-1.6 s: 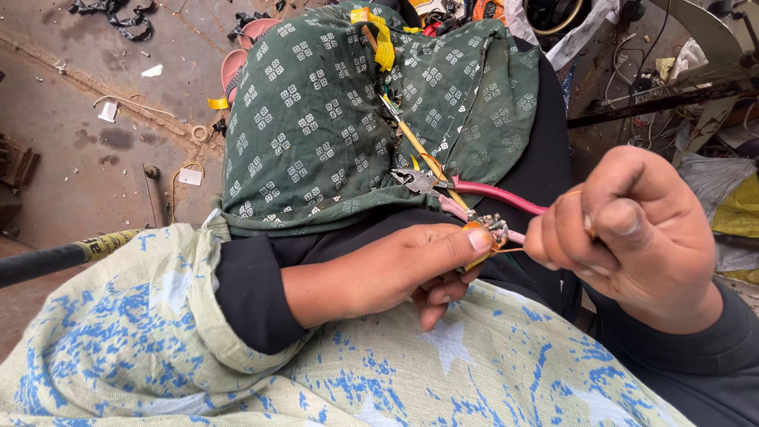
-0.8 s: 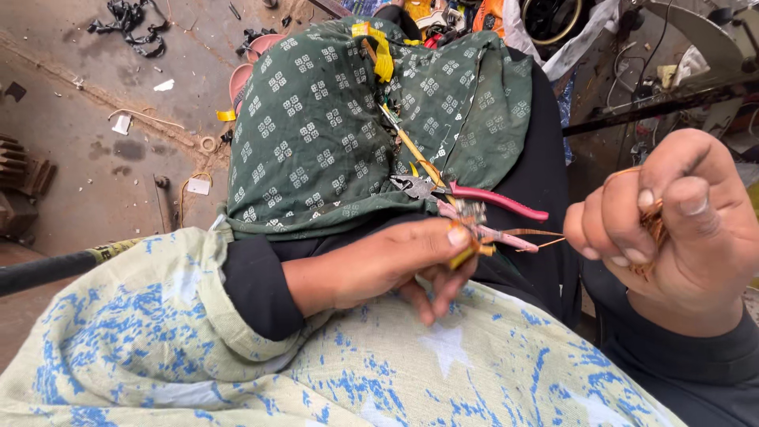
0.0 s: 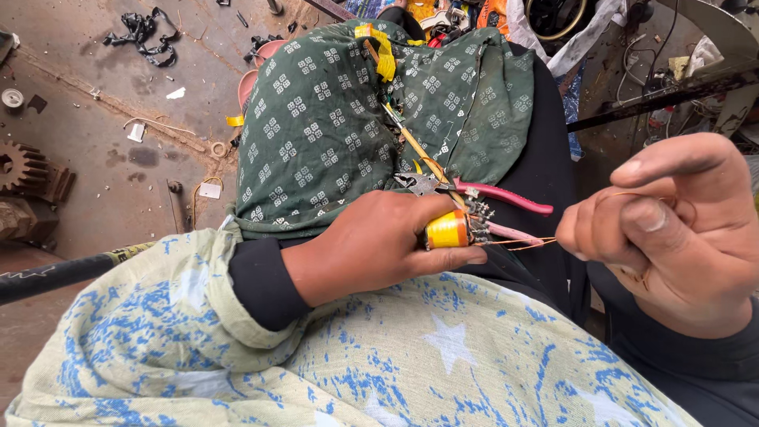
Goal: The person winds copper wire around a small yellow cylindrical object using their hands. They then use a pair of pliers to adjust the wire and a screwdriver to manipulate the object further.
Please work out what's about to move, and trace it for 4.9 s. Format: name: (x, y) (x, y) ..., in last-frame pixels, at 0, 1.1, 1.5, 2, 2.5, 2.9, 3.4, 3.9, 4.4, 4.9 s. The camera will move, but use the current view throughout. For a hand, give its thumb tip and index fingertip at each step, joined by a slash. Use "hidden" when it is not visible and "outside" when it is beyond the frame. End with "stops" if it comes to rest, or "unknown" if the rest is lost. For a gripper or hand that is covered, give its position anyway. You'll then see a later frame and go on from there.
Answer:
small yellow cylindrical coil bobbin: (453, 229) (454, 204) (452, 199) (455, 211) (422, 166) (430, 178) (443, 192) (444, 194) (431, 189) (432, 183)
bundle of copper wire: (644, 261) (549, 167) (504, 157) (583, 134) (457, 169) (430, 129) stops
strip of amber tape: (461, 228) (454, 206) (455, 207) (463, 212) (423, 165) (430, 174) (450, 192) (472, 193) (490, 191) (460, 195)
left hand: (473, 267)/(455, 231) (438, 197)/(478, 219) (449, 224)/(477, 196) (447, 223)/(478, 206) (423, 176)/(431, 159) (431, 191)/(436, 168) (434, 209)/(446, 182) (447, 215)/(466, 185) (435, 215)/(451, 196) (436, 197)/(442, 203)
right hand: (650, 206)/(624, 173) (526, 135)/(504, 122) (509, 110)/(485, 111) (606, 100)/(594, 102) (470, 174)/(466, 148) (470, 205)/(463, 182) (480, 195)/(476, 193) (494, 199)/(495, 196) (513, 198)/(520, 200) (501, 199)/(501, 200)

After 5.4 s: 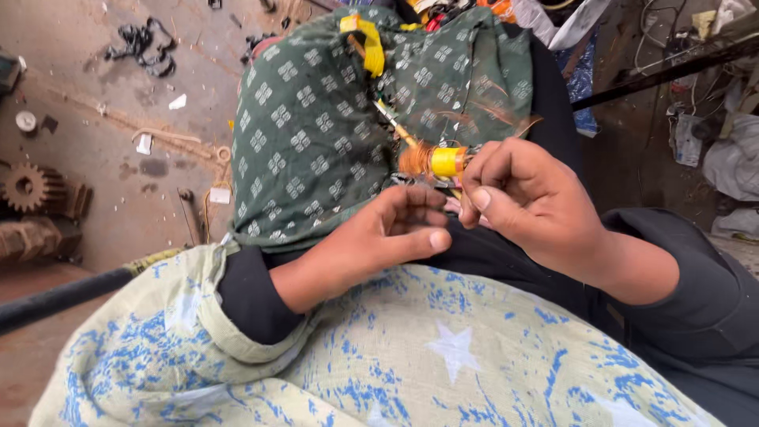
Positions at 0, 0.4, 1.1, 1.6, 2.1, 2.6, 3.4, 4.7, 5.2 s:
small yellow cylindrical coil bobbin: (449, 161) (437, 223) (457, 211) (408, 187) (428, 185) (421, 185) (416, 172) (434, 215) (426, 203)
strip of amber tape: (461, 163) (443, 218) (494, 214) (478, 213) (472, 193) (472, 210) (469, 199) (483, 214) (489, 218)
left hand: (440, 234)/(448, 204) (447, 235)/(442, 188) (448, 227)/(467, 224) (441, 202)/(438, 181) (429, 206)/(442, 188) (439, 199)/(431, 178) (425, 183)/(422, 171) (424, 198)/(444, 221) (419, 194)/(440, 217)
right hand: (487, 197)/(494, 197) (475, 225)/(480, 226) (562, 210)/(571, 218) (473, 253)/(492, 197) (503, 208)/(516, 197) (484, 232)/(513, 219) (508, 228)/(538, 223) (517, 228)/(538, 235) (515, 247)/(547, 250)

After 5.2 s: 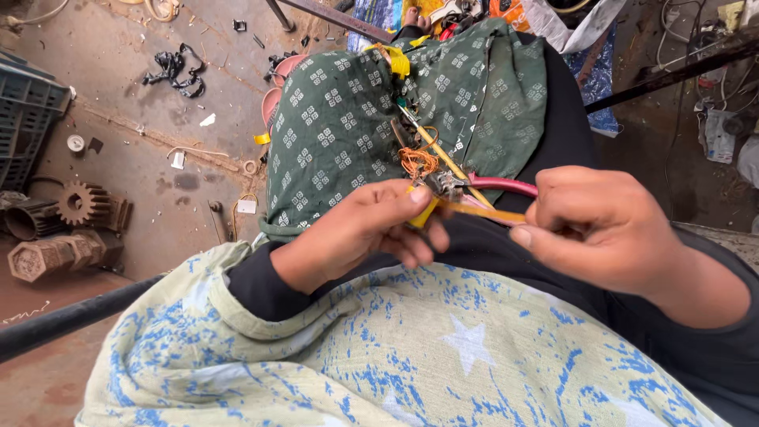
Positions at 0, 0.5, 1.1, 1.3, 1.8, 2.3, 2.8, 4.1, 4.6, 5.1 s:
small yellow cylindrical coil bobbin: (426, 202) (404, 166) (396, 167) (411, 182) (438, 185) (442, 189) (436, 174) (492, 386) (449, 231) (403, 136)
strip of amber tape: (489, 213) (466, 198) (466, 195) (473, 195) (468, 197) (462, 200) (462, 188) hidden (510, 242) (533, 159)
left hand: (416, 192)/(441, 215) (409, 169)/(418, 165) (385, 146)/(406, 165) (410, 177)/(415, 162) (417, 177)/(428, 175) (449, 224)/(456, 160) (423, 186)/(451, 148) (452, 403)/(506, 360) (452, 264)/(477, 205) (405, 152)/(415, 116)
right hand: (516, 241)/(550, 243) (500, 262)/(522, 255) (499, 246)/(516, 242) (482, 235)/(473, 214) (458, 213)/(466, 193) (472, 212)/(471, 214) (481, 212)/(481, 204) outside (525, 300)/(513, 265) (521, 179)/(537, 173)

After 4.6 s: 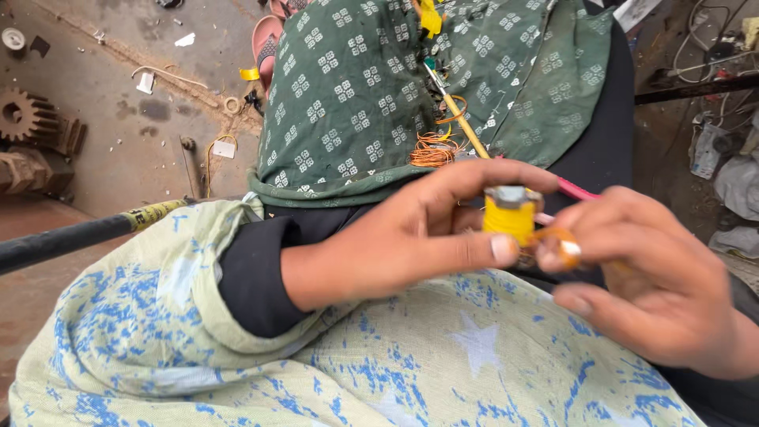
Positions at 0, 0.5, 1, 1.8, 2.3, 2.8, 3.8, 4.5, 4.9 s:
small yellow cylindrical coil bobbin: (509, 218) (452, 105) (442, 138) (341, 64) (361, 67) (435, 130) (441, 128) (504, 167) (516, 180)
strip of amber tape: (557, 241) (596, 157) (493, 138) (438, 131) (421, 136) (474, 198) (688, 43) hidden hidden
left hand: (511, 255)/(543, 195) (453, 124)/(468, 86) (484, 157)/(477, 130) (380, 55)/(372, 49) (398, 65)/(394, 61) (476, 154)/(473, 126) (460, 151)/(467, 107) (498, 195)/(519, 143) (503, 209)/(526, 143)
right hand: (561, 304)/(559, 266) (576, 176)/(596, 173) (509, 195)/(491, 142) (522, 298)/(519, 209) (742, 113)/outside (523, 172)/(517, 159) (750, 53)/(740, 26) (547, 192)/(550, 137) (533, 212)/(548, 169)

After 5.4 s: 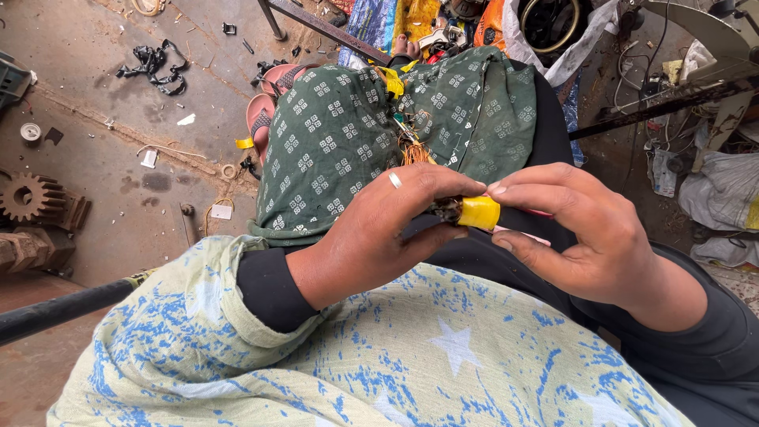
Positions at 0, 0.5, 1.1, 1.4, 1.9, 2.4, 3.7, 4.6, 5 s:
small yellow cylindrical coil bobbin: (476, 212) (480, 221) (482, 223) (479, 220) (479, 217) (478, 213) (476, 217) (476, 213) (542, 186)
left hand: (465, 236)/(478, 189) (465, 249)/(481, 197) (469, 254)/(479, 195) (467, 254)/(472, 196) (434, 232)/(473, 192) (473, 261)/(477, 183) (469, 242)/(477, 190) (476, 246)/(476, 176) (517, 206)/(529, 146)
right hand: (499, 238)/(502, 193) (517, 222)/(508, 202) (514, 225)/(505, 206) (505, 240)/(503, 197) (491, 241)/(496, 199) (486, 239)/(507, 205) (501, 231)/(505, 207) (483, 231)/(487, 194) (530, 211)/(567, 172)

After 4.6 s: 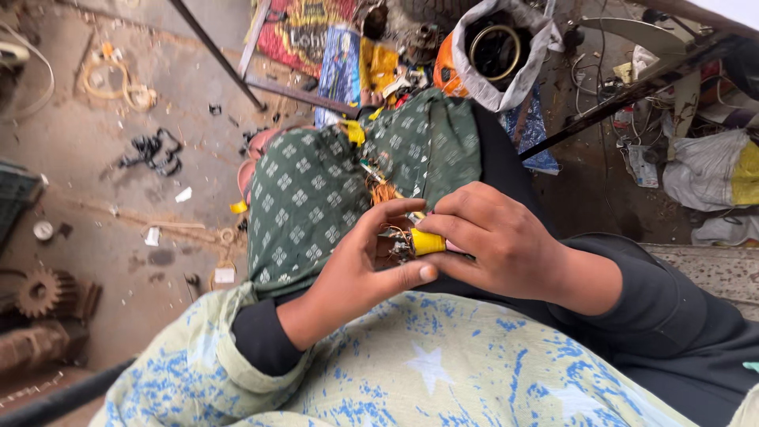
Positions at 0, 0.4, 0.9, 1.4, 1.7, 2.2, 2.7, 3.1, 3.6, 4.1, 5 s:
small yellow cylindrical coil bobbin: (422, 242) (471, 209) (502, 186) (508, 202) (519, 196) (522, 200) (536, 191) (527, 198) (509, 177) (522, 168) (473, 198)
left hand: (426, 272)/(419, 208) (456, 230)/(455, 174) (473, 206)/(474, 146) (491, 215)/(503, 162) (482, 200)/(483, 154) (480, 212)/(491, 164) (488, 218)/(496, 206) (434, 183)/(435, 173) (431, 238)/(434, 229) (453, 261)/(455, 254) (440, 243)/(438, 178)
right hand: (433, 258)/(424, 224) (464, 233)/(483, 194) (510, 215)/(518, 161) (522, 217)/(519, 170) (537, 204)/(533, 168) (533, 215)/(538, 173) (577, 178)/(548, 171) (561, 173)/(527, 177) (534, 173)/(523, 159) (553, 157)/(541, 153) (503, 188)/(496, 183)

